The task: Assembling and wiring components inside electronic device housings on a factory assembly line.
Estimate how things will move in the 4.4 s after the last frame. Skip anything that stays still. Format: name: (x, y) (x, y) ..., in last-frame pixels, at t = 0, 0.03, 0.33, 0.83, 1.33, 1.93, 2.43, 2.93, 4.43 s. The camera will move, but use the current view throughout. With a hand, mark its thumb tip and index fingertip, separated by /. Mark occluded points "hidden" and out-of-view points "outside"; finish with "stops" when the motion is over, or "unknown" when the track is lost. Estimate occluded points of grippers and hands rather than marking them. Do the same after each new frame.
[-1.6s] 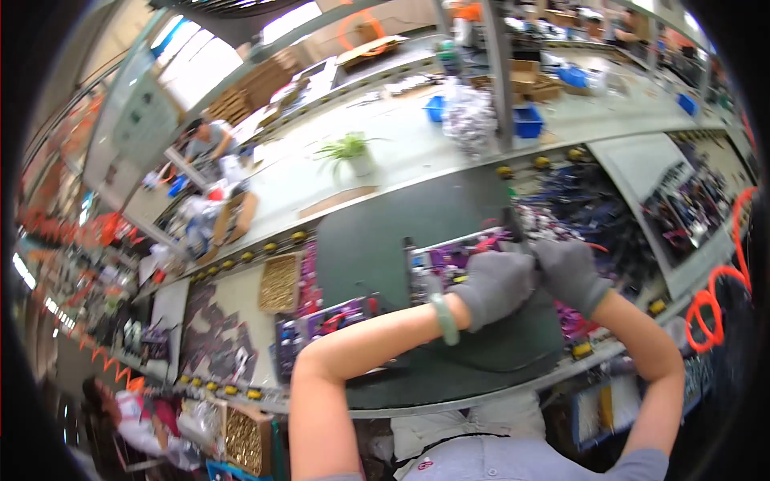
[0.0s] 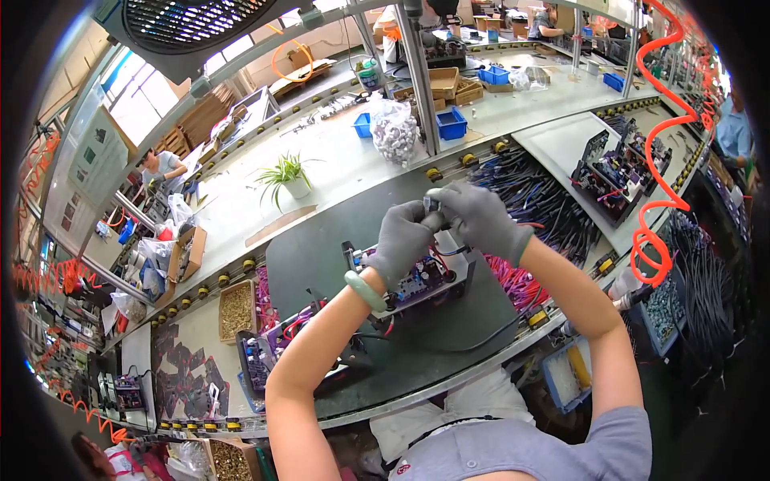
open device housing with black power cord: (289, 349) (289, 349) (289, 349) (289, 349) (289, 349) (289, 349) (289, 349) (289, 349) (323, 335)
left hand: (444, 214)/(445, 223) (444, 212)/(445, 221) (433, 238)/(425, 236) (430, 240)/(423, 241) (434, 236)/(429, 236) (433, 231)/(432, 230) (427, 234)/(425, 230) (427, 238)/(417, 241) (302, 384)/(282, 369)
right hand: (447, 212)/(437, 202) (445, 212)/(433, 199) (447, 219)/(442, 206) (445, 224)/(446, 219) (448, 222)/(445, 216) (441, 228)/(442, 219) (440, 229)/(437, 218) (449, 221)/(444, 209) (429, 293)/(414, 272)

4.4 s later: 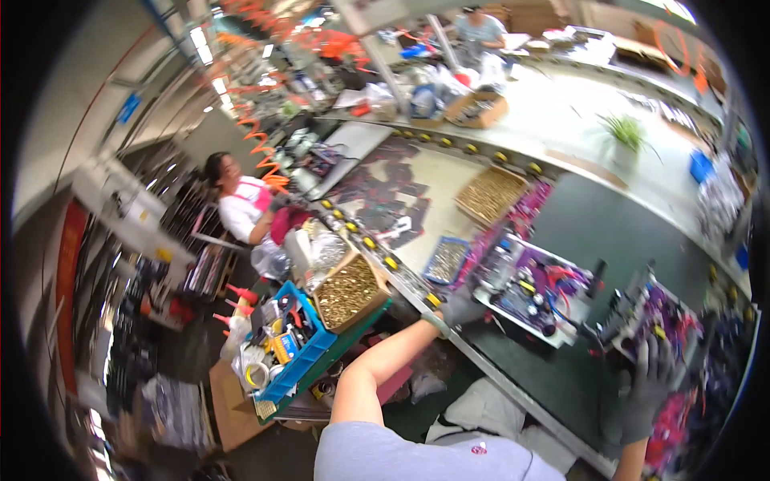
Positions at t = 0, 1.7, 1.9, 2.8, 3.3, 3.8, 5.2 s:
red-handled pliers: (694, 383) (694, 383) (694, 383) (693, 372) (704, 379) (712, 396) (662, 319)
left hand: (471, 302)/(471, 277) (350, 293)/(343, 277) (346, 293)/(340, 283) (297, 283)/(302, 275) (370, 216)/(370, 231) (645, 308)/(641, 299) (640, 273)/(633, 272)

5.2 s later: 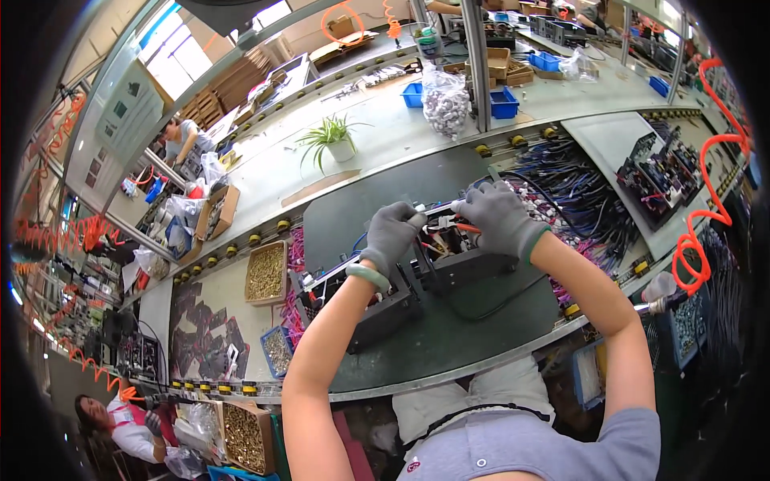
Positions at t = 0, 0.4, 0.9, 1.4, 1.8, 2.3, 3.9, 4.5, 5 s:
red-handled pliers: (463, 226) (451, 228) (404, 252) (357, 280) (357, 295) (584, 219) hidden hidden hidden
pneumatic screwdriver with orange coiled hose: (650, 308) (650, 308) (650, 308) (650, 308) (650, 308) (650, 308) (628, 314) (588, 313) (508, 310)
left hand: (421, 216)/(417, 220) (421, 217)/(416, 220) (395, 329)/(384, 327) (324, 288)/(325, 288) (309, 293)/(312, 293) (278, 391)/(282, 400) (362, 383)/(373, 383) (459, 336)/(471, 340) (455, 344)/(462, 354)
right hand: (474, 231)/(459, 208) (471, 232)/(462, 222) (419, 254)/(408, 239) (374, 281)/(352, 263) (379, 288)/(372, 282) (573, 225)/(574, 227) (657, 306)/(655, 301) (558, 324)/(564, 305) (488, 319)/(484, 306)

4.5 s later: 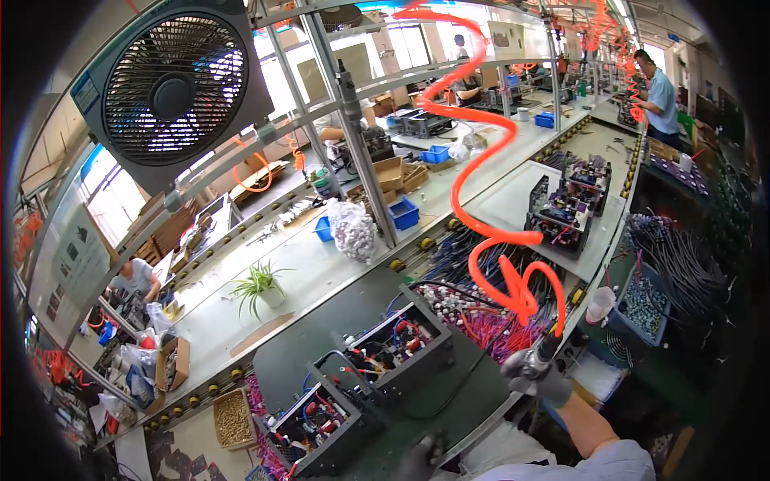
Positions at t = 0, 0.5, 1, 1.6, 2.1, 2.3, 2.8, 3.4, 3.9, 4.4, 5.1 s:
pneumatic screwdriver with orange coiled hose: (533, 364) (455, 396) (434, 412) (396, 414) (388, 410) (387, 408) (388, 407) (384, 402) (340, 389) (304, 369) (300, 370)
left hand: (425, 433)/(438, 432) (424, 440)/(436, 446) (395, 432)/(414, 438) (375, 443)/(393, 443) (353, 450)/(379, 440) (316, 459)/(329, 456) (306, 432)/(290, 420) (300, 439)/(290, 435) (303, 430)/(300, 433) (304, 432)/(304, 434) (297, 436)/(299, 432)
right hand: (508, 387)/(506, 370) (439, 411)/(432, 402) (429, 433)/(414, 397) (403, 432)/(386, 401) (402, 410)/(386, 381) (420, 399)/(397, 364) (414, 402)/(395, 365) (400, 399)/(385, 366) (338, 399)/(330, 367) (288, 389)/(288, 366) (281, 393)/(279, 371)

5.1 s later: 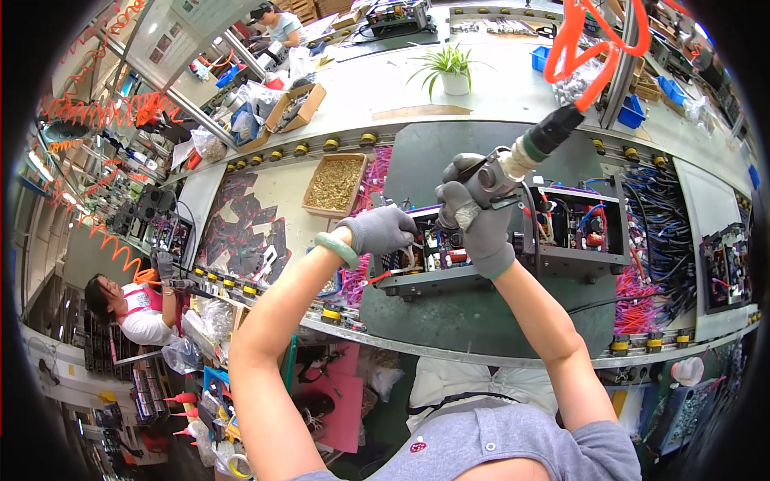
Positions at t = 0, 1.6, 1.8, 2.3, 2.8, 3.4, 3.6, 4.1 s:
pneumatic screwdriver with orange coiled hose: (496, 180) (494, 181) (536, 297) (592, 326) (591, 326) (609, 333) (609, 330) (578, 280)
left hand: (408, 239)/(410, 235) (332, 273)/(340, 264) (421, 328)/(435, 321) (467, 319)/(484, 322) (466, 319)/(485, 321) (411, 263)/(407, 255) (429, 250)/(424, 246) (411, 270)/(408, 271)
right hand: (445, 189)/(460, 164) (405, 213)/(413, 181) (477, 322)/(491, 259) (553, 335)/(561, 284) (555, 336)/(554, 289) (578, 337)/(593, 275) (574, 338)/(589, 275) (532, 288)/(548, 231)

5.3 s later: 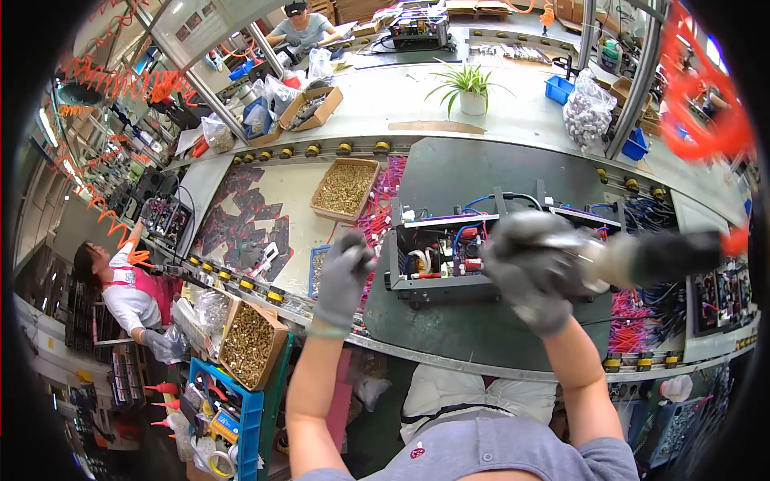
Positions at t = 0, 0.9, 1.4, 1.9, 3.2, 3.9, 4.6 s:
pneumatic screwdriver with orange coiled hose: (580, 261) (653, 357) (662, 358) (679, 349) (678, 307) (671, 248) (649, 220)
left hand: (361, 256)/(370, 246) (540, 311)/(556, 324) (548, 308)/(561, 322) (555, 254)/(557, 249) (540, 237)/(538, 229) (542, 243)/(534, 230) (546, 240)/(536, 235)
right hand: (493, 285)/(511, 231) (631, 358)/(643, 316) (640, 364)/(653, 316) (681, 339)/(686, 312) (672, 293)/(673, 271) (646, 227)/(659, 217) (621, 203)/(633, 196)

